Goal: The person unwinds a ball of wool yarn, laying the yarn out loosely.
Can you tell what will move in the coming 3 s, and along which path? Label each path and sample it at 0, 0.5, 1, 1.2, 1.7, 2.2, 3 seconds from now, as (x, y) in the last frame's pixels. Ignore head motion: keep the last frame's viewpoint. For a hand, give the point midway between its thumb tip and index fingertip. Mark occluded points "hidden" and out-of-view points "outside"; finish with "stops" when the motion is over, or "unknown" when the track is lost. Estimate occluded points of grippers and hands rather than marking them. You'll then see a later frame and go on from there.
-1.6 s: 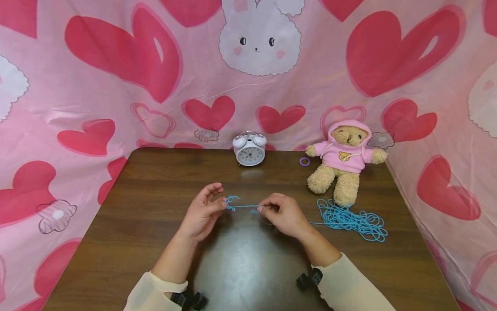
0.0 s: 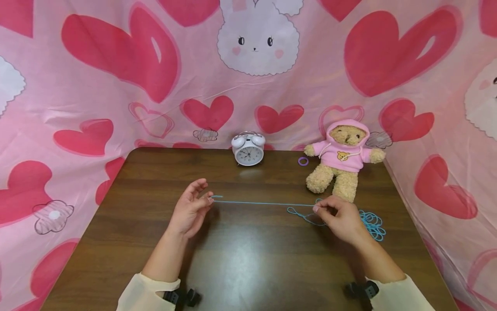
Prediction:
blue yarn: (368, 223) (326, 214) (338, 217) (344, 218) (348, 219) stops
left hand: (207, 191) (205, 189) (230, 192) (246, 195) (273, 198) (295, 204) (291, 205)
right hand: (317, 210) (330, 215) (357, 216) (372, 216) (396, 221) (403, 221) (402, 221)

